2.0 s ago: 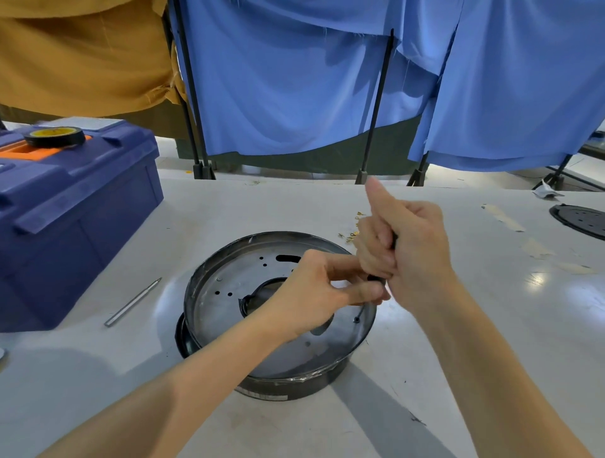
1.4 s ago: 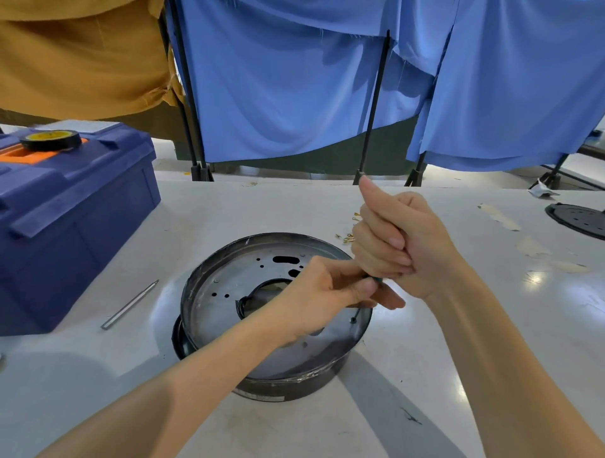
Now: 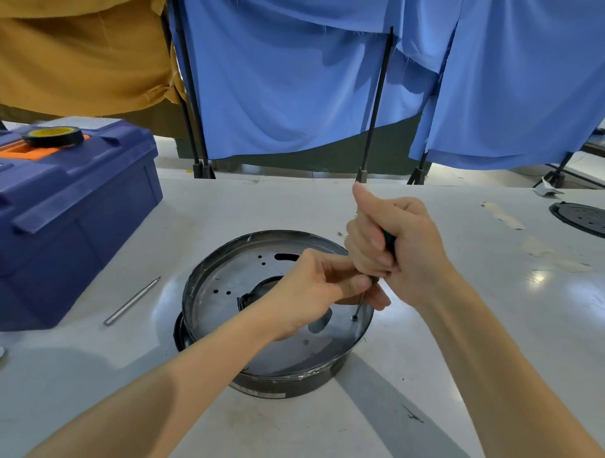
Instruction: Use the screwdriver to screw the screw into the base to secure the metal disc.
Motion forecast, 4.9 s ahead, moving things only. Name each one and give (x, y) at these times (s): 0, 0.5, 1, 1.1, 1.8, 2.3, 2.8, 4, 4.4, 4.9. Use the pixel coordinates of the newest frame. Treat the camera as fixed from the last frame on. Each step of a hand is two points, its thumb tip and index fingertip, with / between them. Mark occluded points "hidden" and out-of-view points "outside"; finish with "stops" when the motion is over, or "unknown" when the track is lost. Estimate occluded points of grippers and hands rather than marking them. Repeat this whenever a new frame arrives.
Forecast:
screwdriver with teal and black handle: (377, 269) (376, 260) (447, 248) (442, 277) (377, 270) (374, 273) (373, 274) (400, 325) (401, 326) (443, 282)
left hand: (368, 277)/(385, 279) (361, 275)/(377, 272) (356, 312)/(366, 308) (351, 303)/(356, 304) (322, 313)/(320, 320) (317, 310)/(326, 320) (320, 310)/(321, 321) (358, 317)/(352, 311) (364, 308)/(354, 309) (357, 310)/(358, 304)
right hand: (354, 187)/(379, 247) (354, 194)/(368, 239) (433, 166)/(440, 206) (390, 209)/(394, 229) (366, 275)/(350, 252) (362, 277)/(348, 254) (364, 277)/(349, 255) (360, 266)/(351, 261) (360, 266)/(351, 261) (432, 203)/(431, 240)

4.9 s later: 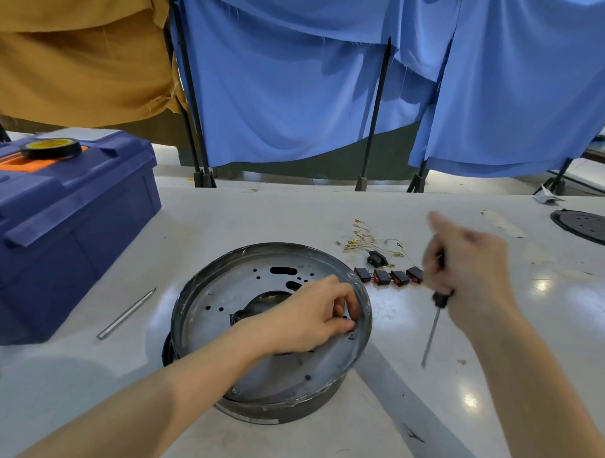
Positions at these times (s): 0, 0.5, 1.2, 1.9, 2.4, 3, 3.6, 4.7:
screwdriver with teal and black handle: (441, 295) (400, 295) (373, 301) (364, 284) (370, 277) (361, 278) (357, 283) (375, 287)
left hand: (355, 322)/(356, 317) (351, 321)/(355, 318) (363, 327)/(377, 308) (366, 326)/(364, 324) (373, 284)/(389, 288) (371, 287)/(387, 291) (358, 306)/(368, 287) (342, 319)/(351, 319)
right hand: (430, 214)/(429, 251) (424, 224)/(435, 270) (354, 256)/(343, 253) (364, 277)/(346, 232) (373, 259)/(364, 230) (368, 252)/(351, 233) (342, 268)/(344, 231) (358, 290)/(343, 262)

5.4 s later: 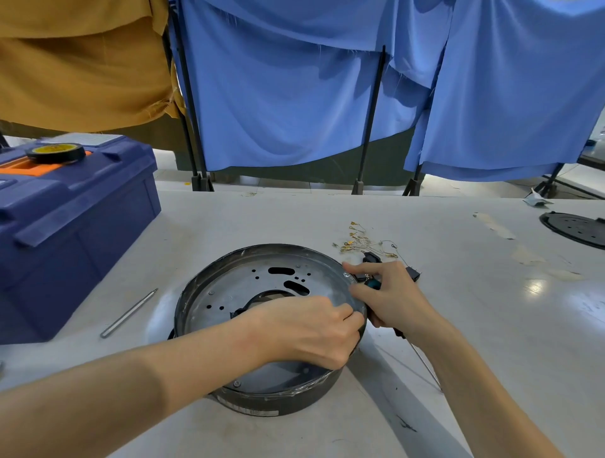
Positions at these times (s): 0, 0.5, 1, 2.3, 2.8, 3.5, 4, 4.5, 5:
screwdriver with teal and black handle: (398, 330) (396, 333) (371, 287) (411, 326) (391, 291) (374, 299) (360, 286) (361, 279) (349, 272)
small metal screw: hidden hidden hidden (346, 332) (346, 332) (345, 333) (335, 336) stops
left hand: (317, 325)/(316, 332) (310, 325)/(319, 332) (321, 332)/(330, 337) (348, 321)/(343, 319) (350, 316)/(342, 316) (356, 331)/(365, 308) (360, 318)/(356, 307) (368, 295)/(375, 297) (353, 285)/(369, 291)
right hand: (355, 286)/(341, 264) (357, 289)/(342, 264) (358, 290)/(342, 266) (365, 258)/(359, 261) (420, 221)/(430, 265) (416, 217)/(395, 281) (359, 240)/(329, 253) (357, 242)/(341, 239) (339, 240)/(334, 226)

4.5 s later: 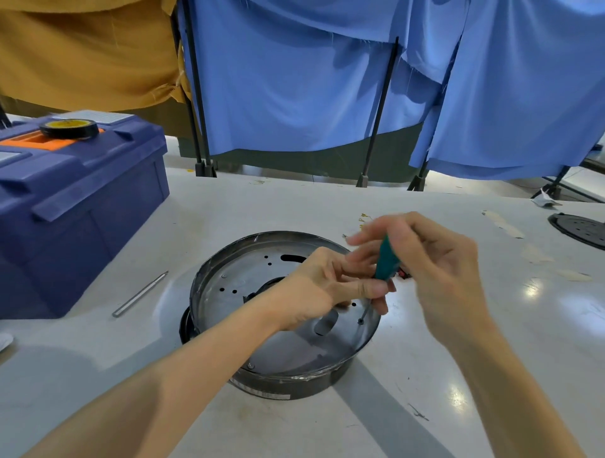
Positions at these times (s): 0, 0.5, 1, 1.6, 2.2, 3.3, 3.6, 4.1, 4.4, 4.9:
screwdriver with teal and black handle: (385, 266) (372, 260) (372, 256) (375, 259) (381, 260) (386, 263) (401, 260) (384, 256) (380, 259) (392, 232)
left hand: (389, 283)/(396, 286) (372, 273)/(388, 280) (370, 266)/(389, 272) (372, 254)/(390, 268) (375, 256)/(391, 259) (381, 274)/(399, 282) (390, 283)/(404, 279) (384, 267)/(397, 268) (375, 266)/(390, 281) (377, 277)/(391, 267)
right hand: (387, 228)/(367, 225) (367, 225)/(360, 212) (365, 218)/(362, 204) (376, 222)/(361, 203) (370, 224)/(373, 219) (382, 231)/(367, 217) (398, 207)/(410, 233) (377, 207)/(383, 218) (372, 201)/(367, 211) (373, 198)/(377, 225)

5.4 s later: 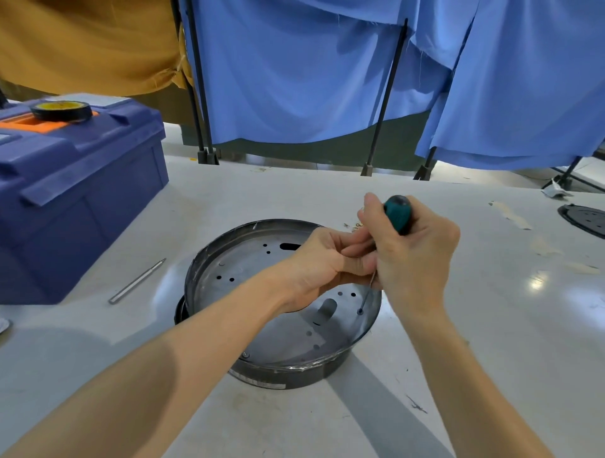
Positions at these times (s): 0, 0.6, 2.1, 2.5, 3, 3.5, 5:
screwdriver with teal and black handle: (392, 225) (387, 243) (384, 263) (396, 257) (392, 249) (375, 245) hidden
left hand: (379, 264)/(394, 250) (378, 268)/(391, 261) (377, 271)/(384, 269) (381, 265)/(392, 266) (381, 265)/(393, 270) (373, 260)/(383, 265) (373, 274)/(390, 270)
right hand: (367, 196)/(376, 236) (375, 193)/(380, 215) (386, 187)/(381, 232) (382, 172)/(379, 226) (402, 155)/(399, 221) (377, 157)/(371, 216) (425, 171)/(369, 226)

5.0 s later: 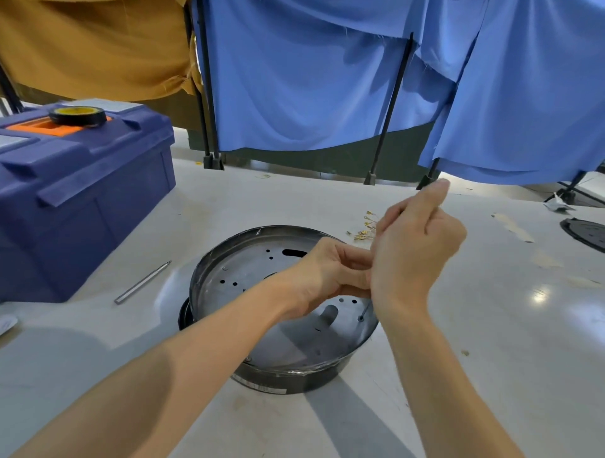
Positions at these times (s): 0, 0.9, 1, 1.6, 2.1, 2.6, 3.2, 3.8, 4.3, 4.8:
screwdriver with teal and black handle: hidden (383, 267) (372, 296) (418, 307) (452, 316) (424, 354) (435, 342) (451, 323) (417, 285) (411, 276)
round black base with metal disc: (283, 306) (283, 306) (283, 306) (283, 306) (284, 306) (278, 291) (278, 284) (329, 254) (347, 264) (346, 263)
tiny silver nut: hidden hidden hidden hidden hidden (359, 340) (353, 346) (420, 244) (409, 179) (403, 170)
left hand: (375, 282)/(392, 279) (379, 268)/(392, 267) (379, 278)/(396, 271) (370, 290)/(387, 277) (400, 383)/(339, 332) (365, 306)/(349, 305) (360, 289)/(340, 291) (355, 198)/(365, 192) (326, 194)/(329, 184) (329, 196)/(334, 185)
right hand: (427, 183)/(372, 235) (401, 174)/(398, 227) (428, 182)/(375, 228) (441, 188)/(375, 233) (439, 244)/(435, 264) (386, 294)/(375, 312) (351, 343)/(356, 335) (406, 247)/(400, 251) (397, 186)/(391, 184) (389, 182)/(390, 178)

